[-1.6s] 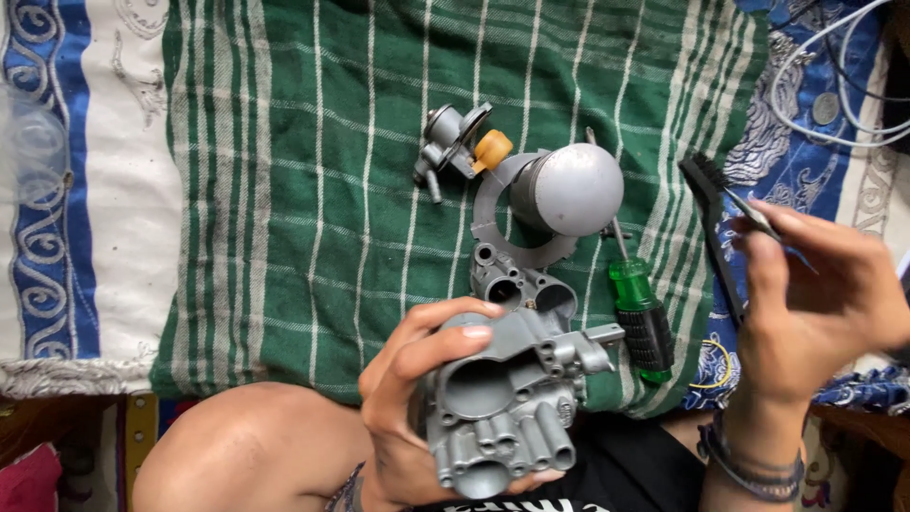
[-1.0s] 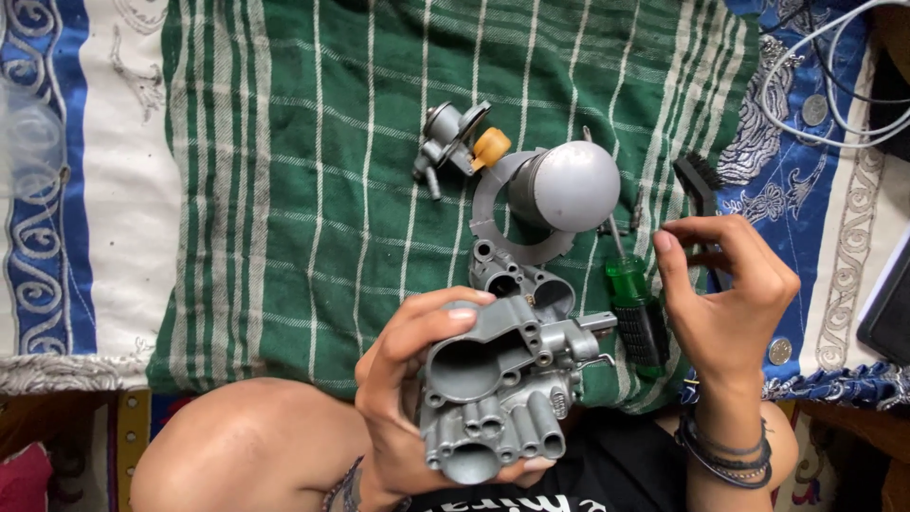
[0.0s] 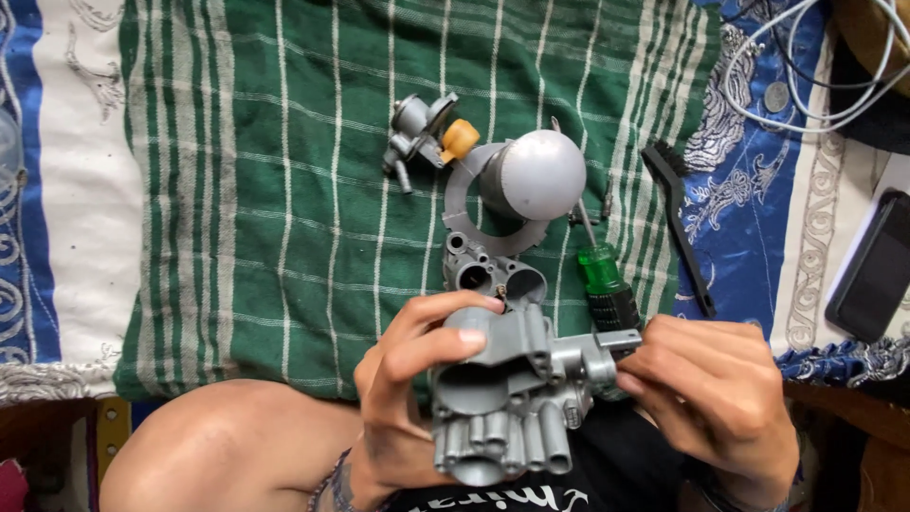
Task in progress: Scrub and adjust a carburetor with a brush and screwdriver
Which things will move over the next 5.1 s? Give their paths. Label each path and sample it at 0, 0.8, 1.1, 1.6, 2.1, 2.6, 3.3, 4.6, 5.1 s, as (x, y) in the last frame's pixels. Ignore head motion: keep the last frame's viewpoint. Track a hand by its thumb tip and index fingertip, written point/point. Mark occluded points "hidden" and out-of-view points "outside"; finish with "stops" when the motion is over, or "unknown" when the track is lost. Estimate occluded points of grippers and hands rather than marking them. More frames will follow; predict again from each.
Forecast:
gray metal carburetor body: (509, 395) (468, 328) (474, 352) (463, 352) (473, 356) (476, 350) (486, 334) (498, 396) (541, 311)
black cleaning brush: (675, 220) (684, 203) (679, 208) (620, 362) (607, 395) (608, 395) (555, 399) (638, 400) (648, 278)
left hand: (524, 434)/(472, 340) (492, 393)/(419, 280) (512, 415)/(434, 295) (502, 412)/(433, 297) (518, 417)/(453, 318) (499, 444)/(443, 296) (477, 464)/(439, 279) (374, 309)/(529, 289) (586, 426)/(484, 231)
right hand: (614, 371)/(638, 382) (692, 215)/(694, 182) (659, 209)/(694, 185) (622, 381)/(661, 347) (603, 403)/(625, 374) (595, 401)/(625, 382) (535, 395)/(551, 384) (554, 421)/(527, 317) (558, 293)/(566, 266)

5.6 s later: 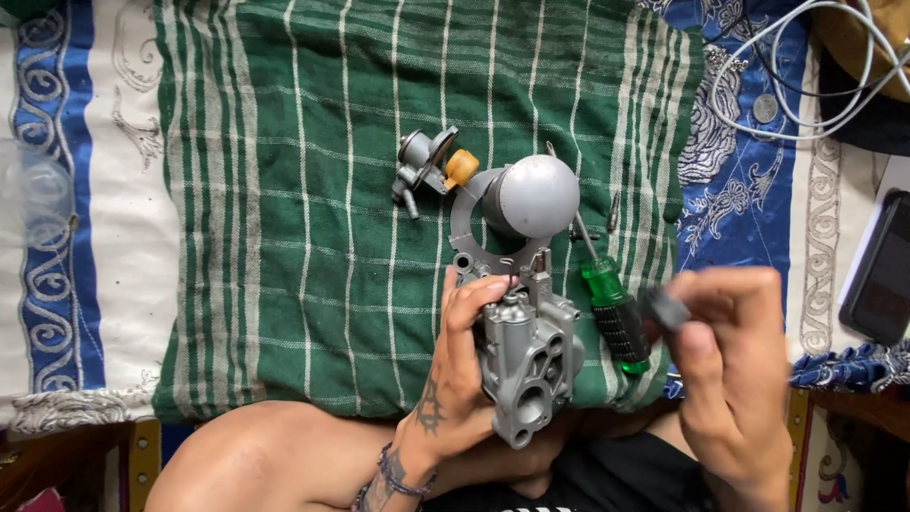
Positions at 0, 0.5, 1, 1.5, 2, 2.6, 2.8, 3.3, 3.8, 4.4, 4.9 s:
gray metal carburetor body: (526, 356) (509, 358) (513, 356) (517, 356) (521, 353) (519, 334) (525, 336) (526, 343) (524, 342) (520, 343) (538, 336)
black cleaning brush: (680, 313) (620, 315) (601, 383) (604, 373) (624, 302) (573, 322) (579, 328) (582, 338) (580, 336) (578, 338) (592, 332)
left hand: (542, 399)/(500, 290) (527, 386)/(483, 293) (511, 396)/(488, 320) (521, 386)/(505, 308) (530, 379)/(502, 295) (316, 320)/(331, 299) (209, 318)/(227, 271) (258, 355)/(278, 330) (306, 344)/(320, 335) (56, 363)/(88, 367) (277, 351)/(235, 376)
right hand: (694, 328)/(683, 303) (582, 335)/(589, 311) (497, 475)/(511, 414) (529, 462)/(550, 399) (599, 339)/(608, 291) (513, 363)/(534, 258) (517, 368)/(541, 260) (520, 376)/(545, 266) (517, 375)/(543, 266) (515, 380)/(540, 268) (532, 369)/(554, 261)

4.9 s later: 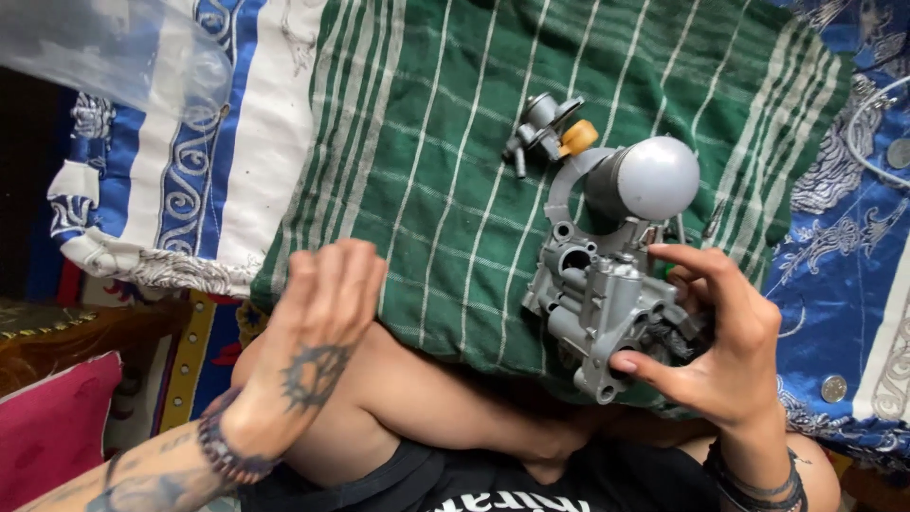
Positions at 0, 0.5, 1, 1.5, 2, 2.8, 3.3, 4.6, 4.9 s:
gray metal carburetor body: (626, 324) (605, 326) (601, 314) (608, 313) (621, 304) (565, 298) (623, 289) (615, 294) (626, 297)
black cleaning brush: (687, 333) (668, 331) (664, 323) (645, 318) (724, 287) (661, 328) (737, 290) outside outside
left hand: (370, 273)/(330, 285) (392, 339)/(395, 340) (262, 198)/(283, 209) (651, 236)/(660, 188) (630, 223)/(637, 240) (565, 243)/(580, 239) (623, 204)/(607, 236) (619, 210)/(636, 188) (627, 216)/(641, 189)
right hand: (612, 354)/(661, 255) (594, 355)/(646, 255) (582, 345)/(638, 244) (571, 342)/(632, 238) (677, 305)/(709, 271) (585, 367)/(620, 335) (631, 328)/(661, 301) outside outside

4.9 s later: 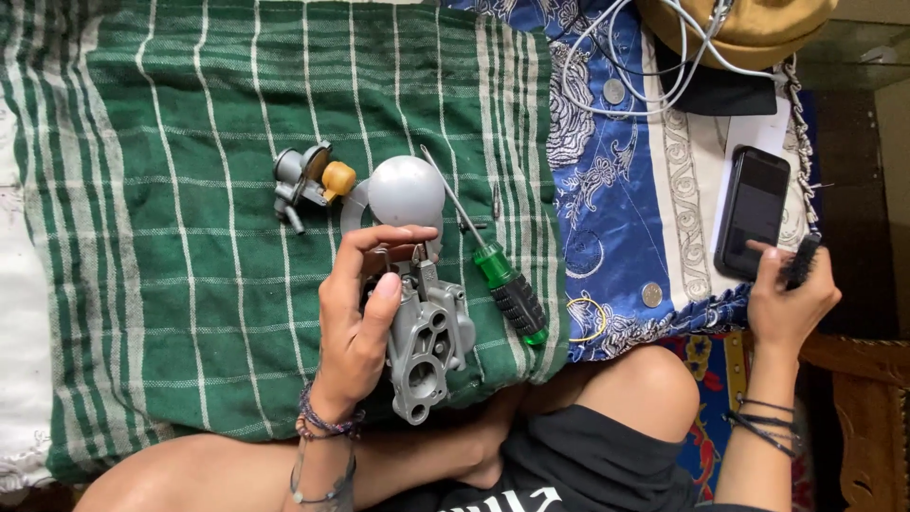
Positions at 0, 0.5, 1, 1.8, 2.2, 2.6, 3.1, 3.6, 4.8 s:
gray metal carburetor body: (427, 338) (433, 335) (436, 338) (442, 338) (431, 341) (410, 322) (411, 325) (407, 328) (420, 333)
black cleaning brush: (802, 262) (850, 237) (822, 247) (872, 234) (553, 292) (481, 275) (507, 252) (499, 251) (518, 253)
left hand: (390, 274)/(409, 237) (395, 271)/(408, 231) (397, 273)/(404, 233) (404, 275)/(410, 231) (392, 274)/(422, 242) (388, 269)/(414, 247) (385, 268)/(410, 249) (385, 270)/(410, 253) (389, 271)/(411, 259)
right hand: (781, 250)/(769, 247) (815, 227)/(803, 245) (794, 239)/(787, 254) (843, 223)/(854, 242) (564, 321)/(565, 274) (407, 344)/(446, 325) (429, 326)/(464, 320) (425, 327)/(464, 327) (435, 304)/(479, 311)

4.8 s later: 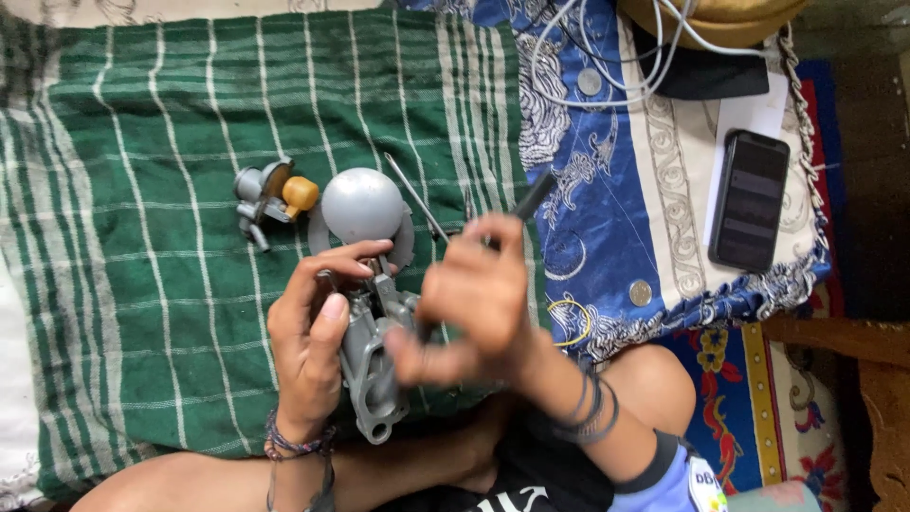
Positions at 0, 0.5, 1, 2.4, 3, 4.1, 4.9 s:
gray metal carburetor body: (375, 356) (389, 366) (383, 365) (392, 358) (391, 365) stops
black cleaning brush: (469, 270) (515, 221) (498, 223) (498, 223) (488, 226) (508, 291) (512, 268)
left hand: (338, 295)/(367, 278) (342, 301)/(380, 281) (336, 301)/(373, 285) (342, 297)/(375, 280) (343, 304)/(353, 282) (352, 309)/(367, 286) (354, 312)/(370, 288)
right hand: (383, 328)/(433, 331) (496, 196)/(514, 202) (731, 132)/(820, 94) (800, 129)/(876, 136) (470, 232)/(490, 223) (439, 338)/(465, 337) (494, 286)/(501, 316)

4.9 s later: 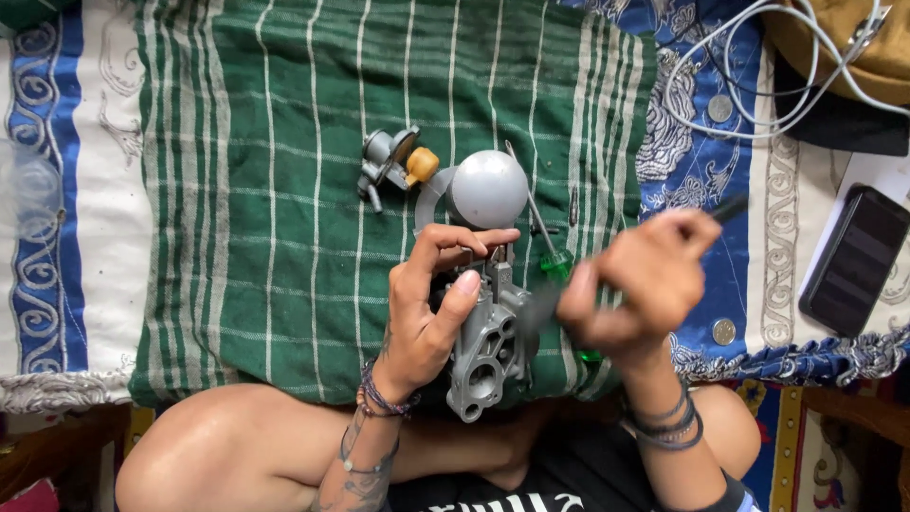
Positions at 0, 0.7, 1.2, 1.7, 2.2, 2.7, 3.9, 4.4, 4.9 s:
black cleaning brush: (626, 267) (608, 258) (586, 257) (628, 239) (616, 297) (629, 294) (618, 318) (606, 311) (719, 226)
left hand: (474, 276)/(483, 258) (479, 281)/(477, 241) (485, 286)/(479, 232) (485, 285)/(491, 230) (483, 282)/(497, 239) (485, 285)/(513, 260) (486, 282)/(510, 266) (482, 280)/(504, 261) (484, 282)/(500, 259)
right hand: (593, 283)/(592, 314) (552, 238)/(570, 261) (547, 236)/(565, 243) (548, 255)/(582, 244) (534, 317)/(546, 318) (555, 304)/(567, 316) (577, 325)/(584, 340) (597, 266)/(593, 250) (694, 189)/(701, 189)

